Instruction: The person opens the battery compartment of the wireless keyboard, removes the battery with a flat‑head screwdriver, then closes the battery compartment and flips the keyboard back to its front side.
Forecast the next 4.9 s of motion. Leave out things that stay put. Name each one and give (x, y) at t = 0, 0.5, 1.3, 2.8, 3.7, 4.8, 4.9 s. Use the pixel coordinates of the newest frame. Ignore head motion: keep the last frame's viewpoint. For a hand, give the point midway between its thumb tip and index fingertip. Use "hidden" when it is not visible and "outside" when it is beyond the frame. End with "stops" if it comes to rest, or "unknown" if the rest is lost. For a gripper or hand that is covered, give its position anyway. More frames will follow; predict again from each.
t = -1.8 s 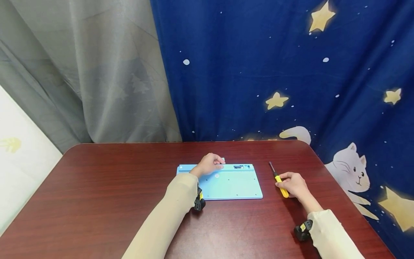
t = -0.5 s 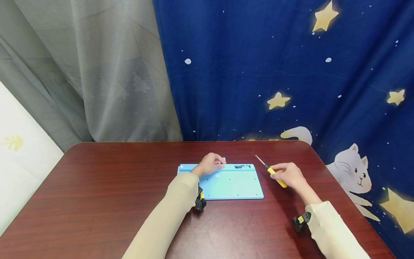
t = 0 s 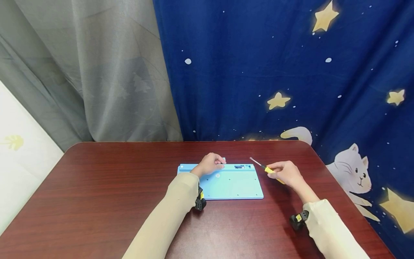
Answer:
yellow-handled screwdriver: (268, 170) (265, 168) (264, 167) (261, 159) (258, 158) (264, 163) (265, 164)
right hand: (266, 172) (264, 170) (264, 168) (260, 159) (257, 157) (264, 164) (264, 165)

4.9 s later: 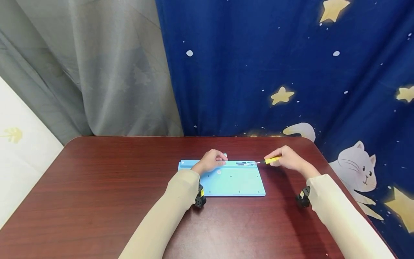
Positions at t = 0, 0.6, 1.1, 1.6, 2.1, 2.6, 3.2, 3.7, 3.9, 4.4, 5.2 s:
yellow-handled screwdriver: (267, 161) (267, 162) (267, 171) (269, 173) (277, 174) (282, 179) stops
left hand: (223, 162) (223, 162) (226, 163) (240, 165) (241, 166) (241, 168) (244, 168) (243, 168) (243, 168) (242, 167) (242, 164)
right hand: (266, 162) (266, 163) (267, 173) (268, 177) (274, 178) (278, 182) (276, 183) (276, 182) (276, 182) (278, 178) (260, 177)

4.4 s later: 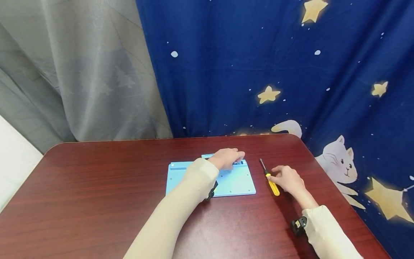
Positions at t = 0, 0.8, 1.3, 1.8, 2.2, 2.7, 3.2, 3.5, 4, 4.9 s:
small dark battery: hidden (235, 162) (234, 161) hidden hidden hidden hidden hidden (195, 158) (194, 157)
left hand: (232, 166) (232, 164) (232, 162) (231, 157) (229, 154) (219, 152) (206, 152) (197, 154) (192, 157) (193, 156)
right hand: (268, 175) (250, 175) (245, 176) stops

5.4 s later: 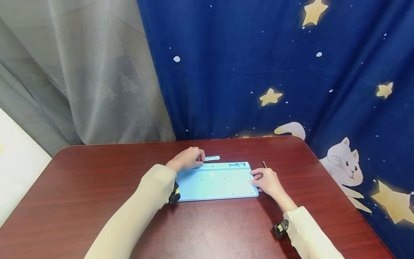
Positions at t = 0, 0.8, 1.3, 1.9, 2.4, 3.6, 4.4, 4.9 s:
right hand: (247, 178) (246, 177) (235, 162) (213, 152) (207, 155) (209, 158) (211, 155) (217, 156)

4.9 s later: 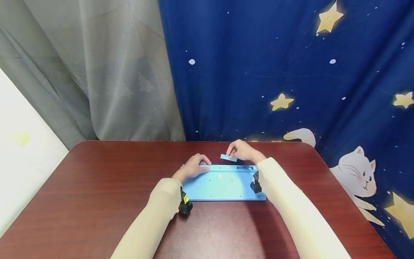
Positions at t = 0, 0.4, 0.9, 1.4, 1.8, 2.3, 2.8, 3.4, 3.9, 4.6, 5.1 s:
light blue battery cover: (228, 158) (236, 162) (243, 166) stops
left hand: (206, 167) (206, 167) (206, 167) (206, 167) (205, 166) (206, 166) (206, 167) (206, 167) (207, 167) (204, 165) (197, 165)
right hand: (226, 157) (234, 161) (240, 164) stops

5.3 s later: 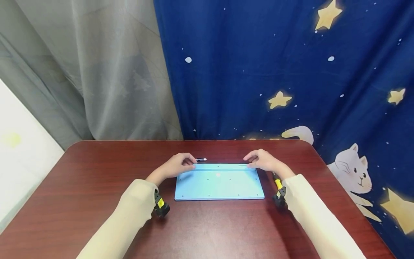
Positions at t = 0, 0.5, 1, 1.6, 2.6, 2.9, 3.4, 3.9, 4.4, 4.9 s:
light blue wireless keyboard: (219, 181) (219, 181) (219, 181) (219, 181) (219, 181) (218, 181) (218, 180) (219, 179) (217, 175) (216, 173)
left hand: (191, 166) (179, 171) (174, 178) (176, 182) (177, 181) (176, 180) (175, 179) (176, 175) (175, 170) (174, 167)
right hand: (243, 164) (248, 168) (252, 176) (252, 180) (252, 180) (252, 180) (252, 179) (253, 179) (252, 177) (252, 175)

